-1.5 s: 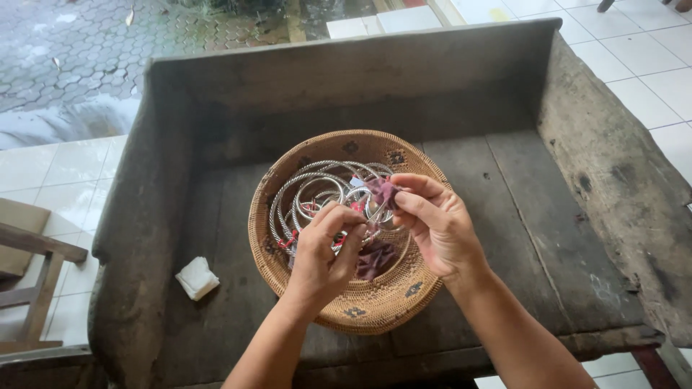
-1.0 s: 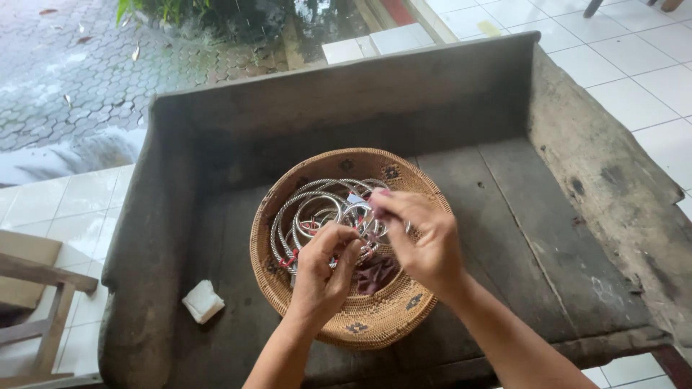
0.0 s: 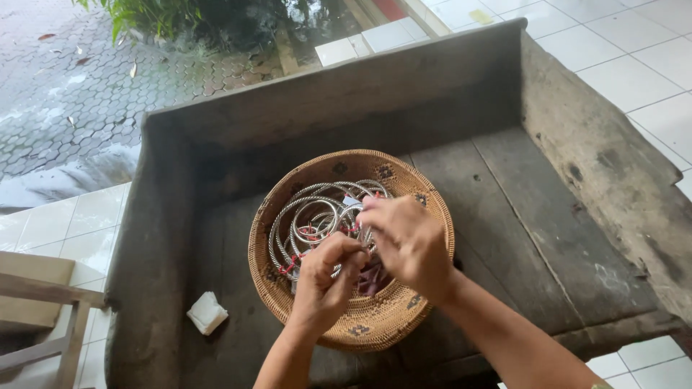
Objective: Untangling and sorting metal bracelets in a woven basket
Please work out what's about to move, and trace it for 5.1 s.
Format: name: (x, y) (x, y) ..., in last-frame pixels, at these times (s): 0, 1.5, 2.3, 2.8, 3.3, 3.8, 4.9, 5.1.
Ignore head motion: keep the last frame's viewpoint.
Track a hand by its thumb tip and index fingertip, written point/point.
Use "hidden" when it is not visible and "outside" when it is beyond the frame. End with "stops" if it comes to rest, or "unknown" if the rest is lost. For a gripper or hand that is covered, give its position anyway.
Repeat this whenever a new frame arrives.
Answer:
maroon polishing cloth: (370, 205) (372, 211) (370, 211) (354, 230) (373, 215) (371, 214) (365, 221) (376, 214)
small silver bracelets tied with red thread: (363, 237) (364, 237) (364, 236) (348, 241) (364, 237) stops
right hand: (372, 228)/(361, 221) (372, 223)/(362, 217) (366, 223)/(355, 218) (362, 238)/(346, 233) (375, 220)/(367, 209) (370, 222)/(359, 217) (369, 223)/(362, 220) (373, 220)/(367, 215)

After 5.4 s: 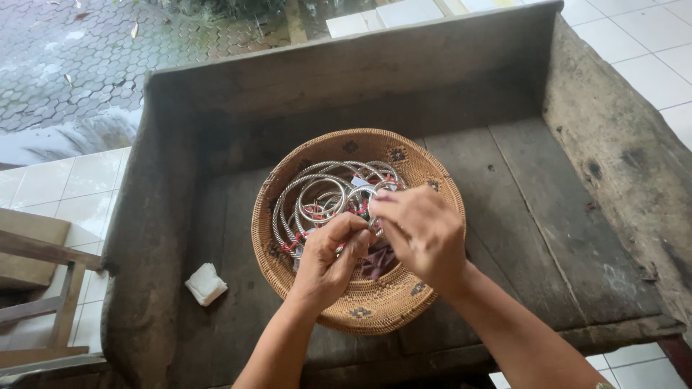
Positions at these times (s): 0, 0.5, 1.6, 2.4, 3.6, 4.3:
maroon polishing cloth: (381, 200) hidden (380, 195) (389, 200) (378, 199) (393, 192)
right hand: (382, 212)/(370, 209) (373, 215)/(356, 206) (379, 208)/(372, 198) (383, 203)/(374, 199) (379, 212)/(368, 208) (383, 203)/(380, 196)

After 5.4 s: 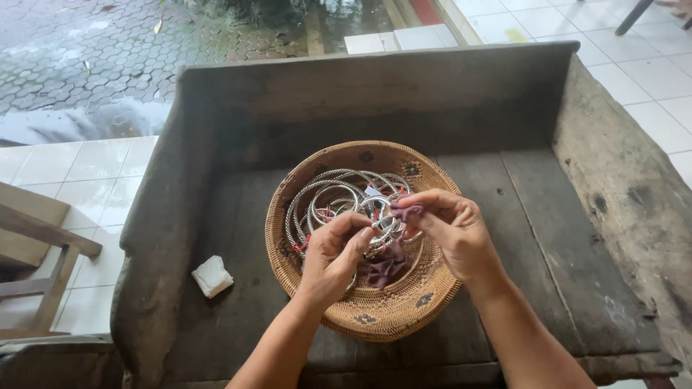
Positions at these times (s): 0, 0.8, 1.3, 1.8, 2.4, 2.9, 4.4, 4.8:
maroon polishing cloth: (405, 213) (395, 258) (397, 223) (388, 225) (415, 209) (380, 214) (394, 215) (381, 240)
small silver bracelets tied with red thread: (385, 227) (380, 236) (376, 228) (368, 222) (386, 220) (380, 226) (392, 226) (356, 220)
left hand: (370, 231)/(378, 233) (377, 235)/(380, 234) (364, 227)/(373, 232) (359, 213)/(372, 207) (364, 216)/(371, 213) (373, 227)/(378, 222) (382, 239)/(388, 242) (340, 208)/(358, 190)
right hand: (410, 213)/(402, 202) (437, 217)/(420, 210) (404, 217)/(386, 213) (388, 226)/(381, 219) (431, 189)/(426, 174) (391, 216)/(380, 202) (402, 216)/(391, 204) (382, 243)/(373, 229)

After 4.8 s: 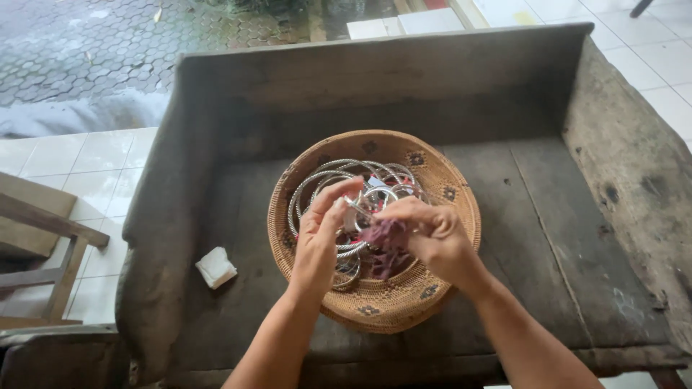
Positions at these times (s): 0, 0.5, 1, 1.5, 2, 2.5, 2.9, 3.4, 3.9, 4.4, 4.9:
maroon polishing cloth: (386, 232) (380, 242) (395, 224) (401, 208) (395, 224) (399, 222) (403, 230) (406, 224) (400, 237) (412, 232) (395, 223)
small silver bracelets tied with red thread: (360, 212) (366, 210) (354, 204) (375, 212) (380, 218) (385, 222) (389, 228) (390, 233) (385, 236) (394, 244) (381, 233)
left hand: (344, 200)/(362, 182) (366, 214)/(368, 166) (336, 203)/(350, 157) (361, 224)/(371, 174) (388, 240)/(390, 190) (381, 225)/(396, 198) (389, 241)/(395, 202) (403, 252)/(398, 200) (396, 258)/(396, 207) (398, 275)/(411, 226) (390, 258)/(391, 205)
right hand: (387, 235)/(377, 221) (382, 243)/(370, 232) (407, 215)/(408, 206) (406, 210)/(406, 196) (389, 224)/(386, 214) (396, 215)/(397, 216) (396, 212)/(399, 216) (392, 219)/(389, 215) (374, 244)/(371, 241) (393, 237)/(396, 232) (389, 222)/(396, 225)

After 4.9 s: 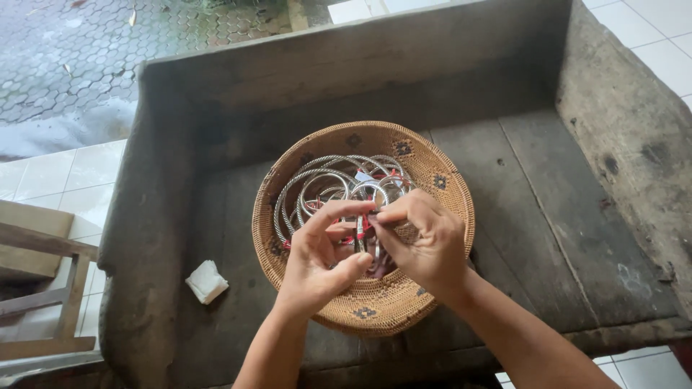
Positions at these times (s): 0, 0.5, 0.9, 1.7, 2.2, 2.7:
maroon polishing cloth: (377, 221) (378, 235) (384, 225) (374, 239) (359, 250) (378, 233)
small silver bracelets tied with red thread: (362, 233) (359, 225) (363, 223) (352, 222) (338, 214) (349, 223)
left hand: (373, 259)/(370, 204) (344, 231)/(372, 204) (363, 243)/(373, 200) (361, 245)/(354, 192) (354, 235)/(342, 182) (336, 214)/(351, 200)
right hand: (372, 221)/(379, 223) (374, 222)/(379, 225) (374, 216)/(381, 222) (364, 234)/(345, 228) (355, 271)/(343, 251) (369, 235)/(363, 224)

